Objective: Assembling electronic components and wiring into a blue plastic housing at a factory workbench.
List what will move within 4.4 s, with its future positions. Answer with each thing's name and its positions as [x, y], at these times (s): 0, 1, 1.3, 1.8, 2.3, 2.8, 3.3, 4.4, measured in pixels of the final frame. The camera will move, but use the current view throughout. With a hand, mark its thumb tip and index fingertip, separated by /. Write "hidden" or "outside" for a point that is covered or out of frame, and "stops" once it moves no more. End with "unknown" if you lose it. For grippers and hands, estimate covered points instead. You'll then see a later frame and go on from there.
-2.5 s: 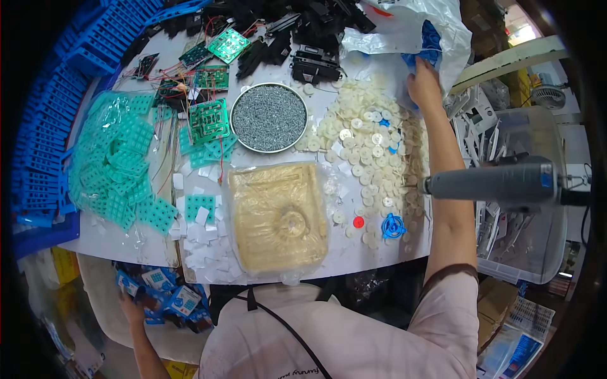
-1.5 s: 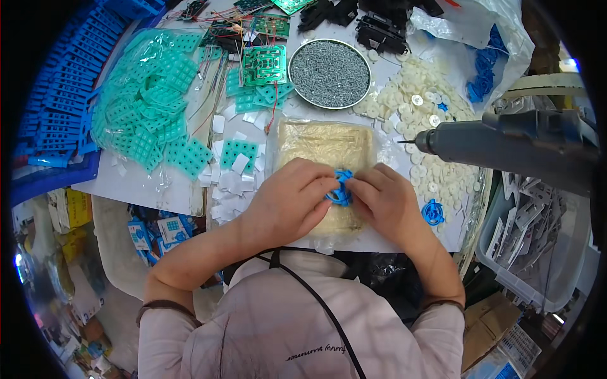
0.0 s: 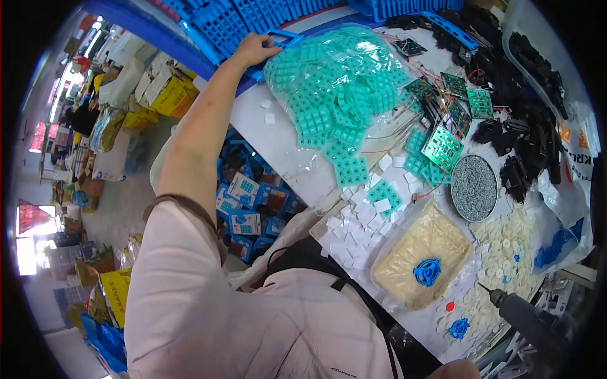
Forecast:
blue plastic housing panel: [283, 40] [360, 205] [380, 294] [430, 313] [419, 280] [419, 277] [435, 290] [444, 283]
white printed faceplate: hidden hidden hidden hidden hidden [537, 346] [434, 322] [405, 271]
left hand: [275, 53]/[264, 46] [359, 178]/[385, 155] [396, 286]/[416, 280] [399, 332]/[438, 261] [396, 285]/[409, 253] [399, 284]/[412, 241] [412, 251]/[422, 274] [392, 250]/[409, 215]

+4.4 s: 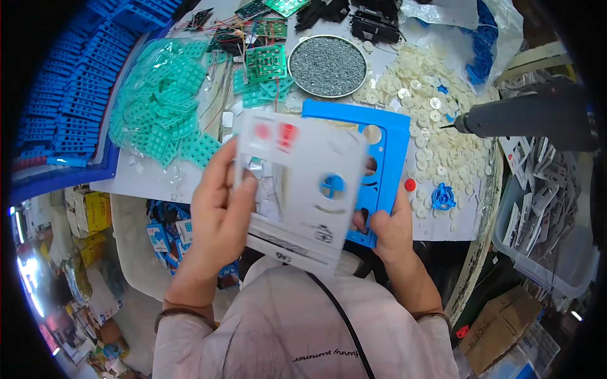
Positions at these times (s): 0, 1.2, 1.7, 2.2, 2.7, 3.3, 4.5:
blue plastic housing panel: [358, 171] [316, 182] [306, 173] [291, 172] [285, 170] [281, 172] [330, 196]
white printed faceplate: [298, 192] [308, 194] [299, 186] [281, 186] [264, 195] [261, 197] [322, 219]
left hand: [262, 186]/[254, 143] [262, 189]/[247, 146] [253, 179]/[247, 144] [233, 184]/[226, 147] [225, 183]/[222, 148] [222, 183]/[218, 150] [276, 214]/[276, 199]
right hand: [374, 208]/[359, 170] [342, 210]/[328, 180] [337, 250]/[325, 189] [328, 258]/[319, 194] [322, 266]/[310, 211] [322, 265]/[311, 216] [367, 197]/[355, 175]

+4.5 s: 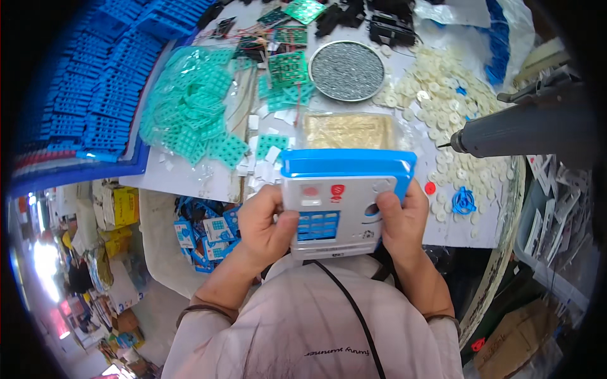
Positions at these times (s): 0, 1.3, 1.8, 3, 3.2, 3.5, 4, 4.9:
blue plastic housing panel: [346, 194] [356, 165] [334, 147] [338, 199] [344, 181] [347, 163] [343, 159] [341, 154]
white printed faceplate: [338, 216] [352, 175] [328, 158] [344, 180] [349, 161] [350, 146] stops
gray electric screwdriver: [536, 131] [536, 131] [536, 131] [536, 131] [536, 131] [536, 131] [536, 131] [548, 146]
left hand: [293, 209]/[296, 196] [299, 164]/[303, 178] [272, 156]/[284, 172] [292, 194]/[309, 175] [298, 191]/[307, 160] [317, 184]/[296, 141] [315, 182]/[302, 139] [355, 78]/[351, 69]
right hand: [381, 196]/[372, 175] [386, 170]/[390, 143] [361, 198]/[359, 169] [397, 203]/[407, 174] [405, 210]/[427, 158] [389, 185]/[393, 151] [379, 175]/[381, 154] [557, 137]/[531, 55]

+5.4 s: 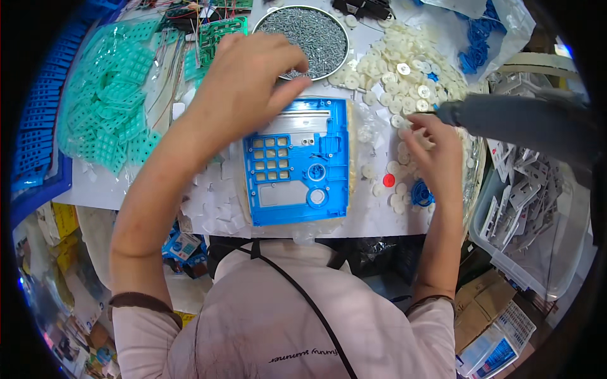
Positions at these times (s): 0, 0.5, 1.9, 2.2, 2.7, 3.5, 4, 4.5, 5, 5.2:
gray electric screwdriver: [531, 123] [531, 123] [531, 123] [523, 126] [513, 138] [468, 261] [476, 239] [458, 218] [434, 193] [521, 207]
small white plastic gear: [405, 127] [335, 205] [314, 172] [314, 172] [314, 172] [314, 172] [318, 172] [320, 171] [315, 173] [314, 174]
small metal screw: hidden hidden hidden hidden hidden [331, 200] [340, 192] [327, 183] [317, 176] [314, 174]
left hand: [300, 81]/[297, 69] [333, 220]/[322, 215] [293, 177]/[307, 160] [302, 48]/[293, 43] [308, 41]/[297, 44] [316, 210]/[321, 202] [307, 214]/[315, 182] [307, 208]/[309, 186] [304, 204]/[312, 187] [261, 210]/[273, 191]
right hand: [408, 132]/[410, 117] [344, 211]/[349, 198] [396, 158]/[409, 173] [564, 138]/[564, 80] [489, 149]/[471, 54] [416, 311]/[452, 240] [432, 269]/[453, 196] [369, 220]/[383, 155] [344, 208]/[344, 154] [498, 210]/[503, 106]

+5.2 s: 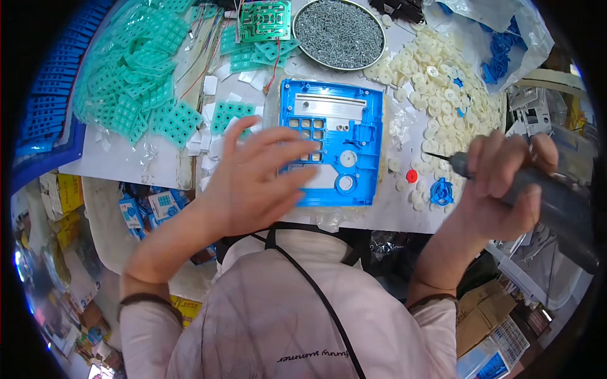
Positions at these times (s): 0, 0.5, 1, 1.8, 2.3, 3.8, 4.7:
gray electric screwdriver: [541, 199] [555, 162] stops
green rubber keypad: [231, 117] [231, 117] [231, 117] [231, 117] [212, 105] [305, 140] [304, 143]
green and brown wired circuit board: [265, 21] [265, 21] [265, 21] [240, 3] [250, 12] stops
left hand: [290, 191]/[306, 172] [192, 139]/[190, 133] [288, 82]/[271, 77] [215, 34]/[225, 13] [198, 116]/[200, 102] [269, 176]/[278, 161] [245, 236]/[244, 228]
right hand: [523, 199]/[528, 113] [543, 240]/[564, 243] [421, 199]/[426, 184] [388, 191]/[389, 183] [373, 190]/[372, 182] [314, 180]/[314, 124] [301, 197]/[301, 138]

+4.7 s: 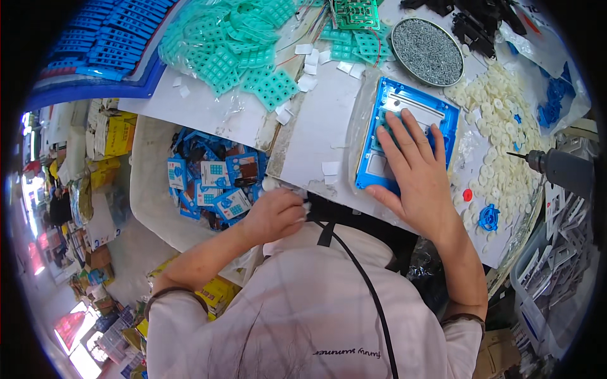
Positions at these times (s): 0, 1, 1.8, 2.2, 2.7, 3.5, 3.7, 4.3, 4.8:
green and brown wired circuit board: [356, 13] [356, 13] [356, 13] [359, 14] [420, 22] [334, 68] [340, 70] [348, 77] [336, 75]
left hand: [298, 218]/[301, 209] [279, 189]/[283, 190] [355, 68]/[346, 59] [352, 24]/[324, 18] [383, 63]/[385, 39] [309, 80]/[316, 61] [314, 81]/[322, 63] [318, 87]/[347, 87] [303, 73]/[343, 66]
right hand: [372, 187]/[385, 132] [374, 205]/[383, 151] [391, 213]/[406, 163] [398, 208]/[411, 174] [413, 56]/[395, 29] [419, 114]/[412, 93] [415, 116]/[405, 88] [438, 111]/[411, 117] [375, 133]/[369, 168]

